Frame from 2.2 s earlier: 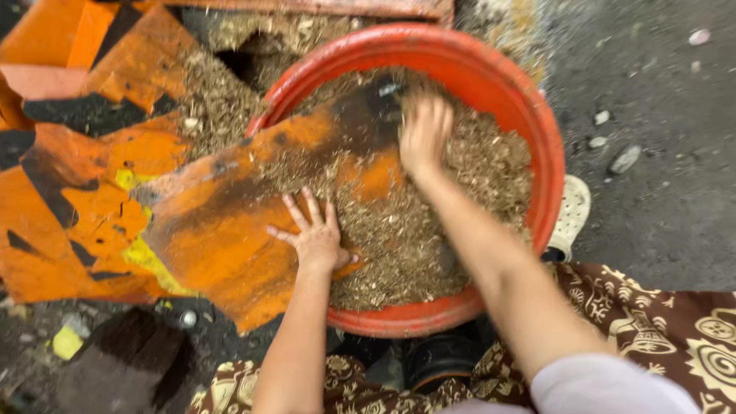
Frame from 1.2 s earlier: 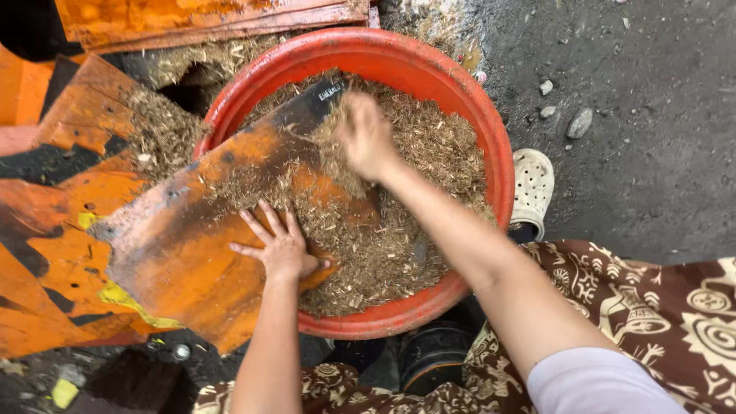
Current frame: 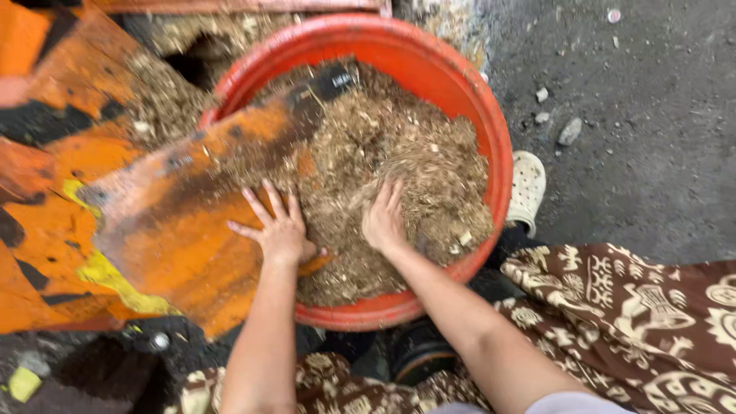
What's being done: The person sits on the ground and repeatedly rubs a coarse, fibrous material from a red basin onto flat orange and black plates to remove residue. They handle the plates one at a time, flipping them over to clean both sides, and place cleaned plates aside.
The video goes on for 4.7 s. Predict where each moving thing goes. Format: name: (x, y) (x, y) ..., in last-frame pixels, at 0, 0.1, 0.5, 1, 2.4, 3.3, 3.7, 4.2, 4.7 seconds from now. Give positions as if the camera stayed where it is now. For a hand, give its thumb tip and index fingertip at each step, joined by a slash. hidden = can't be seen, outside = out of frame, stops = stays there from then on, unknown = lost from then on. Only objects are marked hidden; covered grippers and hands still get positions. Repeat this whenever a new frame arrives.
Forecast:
orange and black flat plate: (236, 201) (238, 210) (235, 207) (238, 207) (253, 200) (260, 201) (281, 217) (264, 197) (226, 227)
handful of coarse brown sawdust: (391, 193) (397, 151) (353, 198) (359, 175) (402, 164) (331, 205) (126, 269) (33, 139) (329, 95)
left hand: (325, 251)/(291, 188) (326, 251)/(291, 190) (323, 257)/(291, 199) (328, 257)/(292, 194) (318, 249)/(280, 206) (183, 284)/(109, 259) (250, 310)/(106, 262) (236, 290)/(83, 256) (214, 291)/(49, 248)
right hand: (369, 190)/(391, 163) (368, 153)/(388, 122) (323, 215)/(341, 178) (332, 192)/(347, 154) (389, 176)/(409, 144) (328, 204)/(328, 171) (162, 294)/(109, 273) (22, 172)/outside (321, 92)/(321, 79)

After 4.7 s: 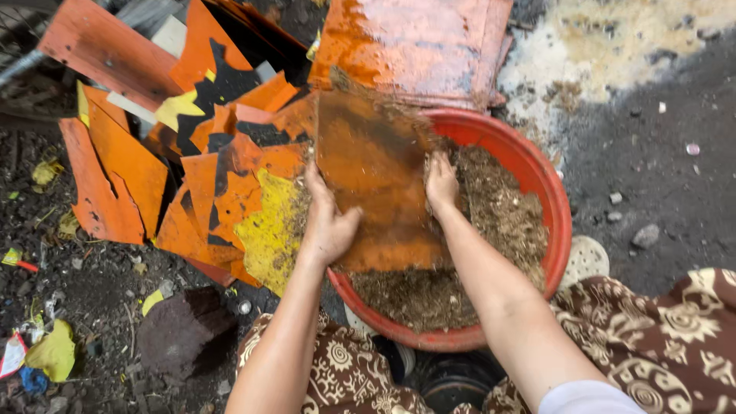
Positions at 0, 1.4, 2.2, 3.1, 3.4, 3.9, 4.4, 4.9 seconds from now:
orange and black flat plate: (379, 178) (390, 190) (553, 163) (313, 217) (324, 219) (345, 215) (343, 204) (341, 218)
handful of coarse brown sawdust: (438, 167) hidden hidden hidden hidden (445, 175) (363, 186) (413, 233)
left hand: (358, 211)/(313, 159) (340, 175)/(340, 160) (397, 253)/(393, 259) (253, 221)/(250, 250) (270, 215)/(276, 225) (289, 206)/(291, 204) (306, 222)/(269, 203) (310, 228)/(274, 202)
right hand: (434, 162)/(435, 158) (427, 277)/(435, 231) (629, 170)/(679, 144) (484, 200)/(493, 189) (450, 236)/(443, 192) (431, 192)/(442, 159) (373, 194)/(372, 183) (421, 228)/(418, 221)

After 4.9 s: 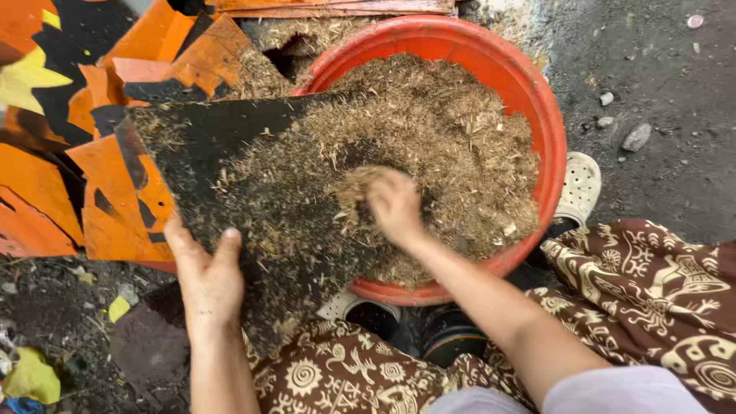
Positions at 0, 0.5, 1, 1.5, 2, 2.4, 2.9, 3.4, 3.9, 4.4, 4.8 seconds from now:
orange and black flat plate: (270, 207) (249, 205) (228, 242) (237, 241) (199, 259) (212, 262) (223, 243) (200, 267) (289, 233) (279, 215) (284, 206)
handful of coarse brown sawdust: (368, 193) (464, 175) (407, 230) (413, 203) (419, 174) (434, 162) (403, 222) (397, 199) (394, 146) (311, 193) (293, 211)
left hand: (229, 232)/(171, 208) (198, 253)/(152, 220) (177, 289)/(142, 273) (192, 287)/(142, 254) (129, 342)/(117, 325) (170, 311)/(128, 276) (181, 329)/(135, 316) (160, 355)/(105, 324) (231, 257)/(195, 221) (205, 229)/(173, 201) (207, 226)/(174, 200)
right hand: (375, 186)/(371, 177) (455, 180)/(457, 183) (438, 257)/(410, 260) (397, 287)/(385, 284) (432, 217)/(392, 217) (457, 202)/(423, 196) (387, 270)/(377, 213) (417, 213)/(387, 202) (393, 162)/(387, 131) (313, 187)/(308, 162) (290, 217)/(285, 189)

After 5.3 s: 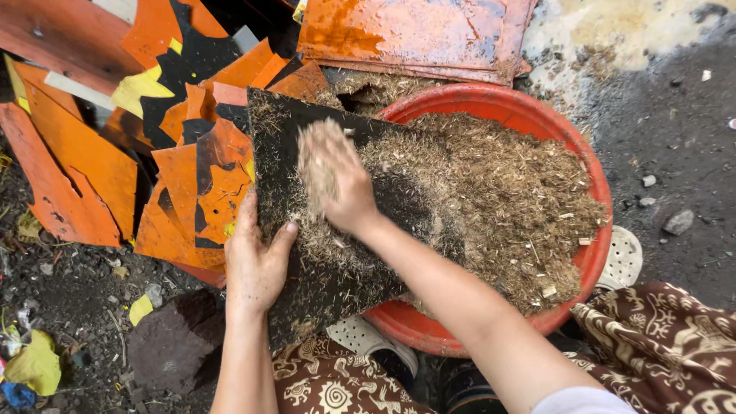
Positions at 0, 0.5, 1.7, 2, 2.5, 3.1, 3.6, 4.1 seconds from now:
orange and black flat plate: (345, 207) (336, 206) (337, 203) (356, 209) (330, 210) (348, 218) (343, 223) (341, 224)
handful of coarse brown sawdust: (322, 167) (367, 148) (447, 202) (345, 240) (430, 245) (443, 244) (443, 227) (452, 153)
left hand: (292, 225)/(256, 187) (283, 224)/(245, 193) (284, 224)/(252, 196) (291, 205)/(270, 179) (268, 222)/(240, 201) (405, 274)/(367, 210) (404, 276)/(372, 213) (405, 277)/(372, 216)
right hand: (316, 169)/(314, 138) (363, 140)/(366, 118) (432, 193)/(433, 182) (340, 245)/(336, 216) (418, 242)/(412, 249) (423, 252)/(438, 223) (417, 226)/(444, 191) (426, 159)/(450, 130)

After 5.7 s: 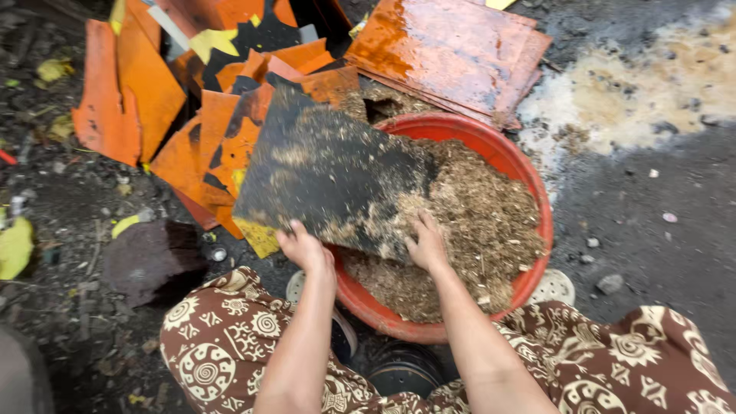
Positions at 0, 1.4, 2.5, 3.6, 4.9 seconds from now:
orange and black flat plate: (333, 178) (349, 130) (367, 192) (359, 181) (366, 184)
handful of coarse brown sawdust: (414, 221) (515, 212) (416, 227) (463, 175) (427, 239)
left hand: (288, 217)/(277, 219) (361, 51)/(356, 42) (383, 246)/(391, 188) (385, 238)/(395, 186) (383, 228)/(391, 175)
right hand: (405, 241)/(412, 221) (504, 208)/(522, 197) (397, 236)/(407, 205) (444, 171)/(466, 156) (421, 231)/(430, 209)

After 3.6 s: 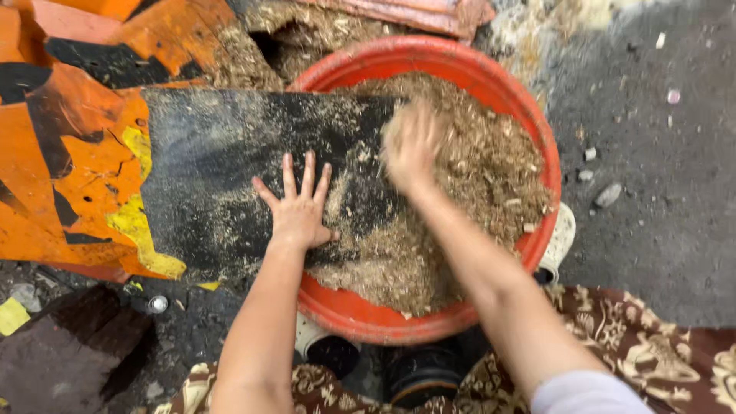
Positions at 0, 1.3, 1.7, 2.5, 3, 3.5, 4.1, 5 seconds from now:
orange and black flat plate: (276, 184) (288, 182) (294, 170) (262, 193) (291, 195) (282, 198) (295, 201) (294, 206)
handful of coarse brown sawdust: (412, 132) (389, 226) (420, 179) (279, 216) (327, 262) (437, 203) (427, 191) (284, 213)
left hand: (339, 245)/(328, 172) (331, 230)/(317, 160) (251, 227)/(254, 187) (164, 241)/(142, 248) (203, 251)/(170, 258) (199, 267)/(177, 274) (207, 258)/(176, 268) (243, 260)/(192, 256)
right hand: (387, 134)/(409, 102) (379, 217)/(381, 184) (403, 177)/(415, 151) (271, 240)/(257, 210) (310, 264)/(322, 231) (424, 200)/(450, 184) (406, 182)/(421, 155) (269, 232)/(263, 198)

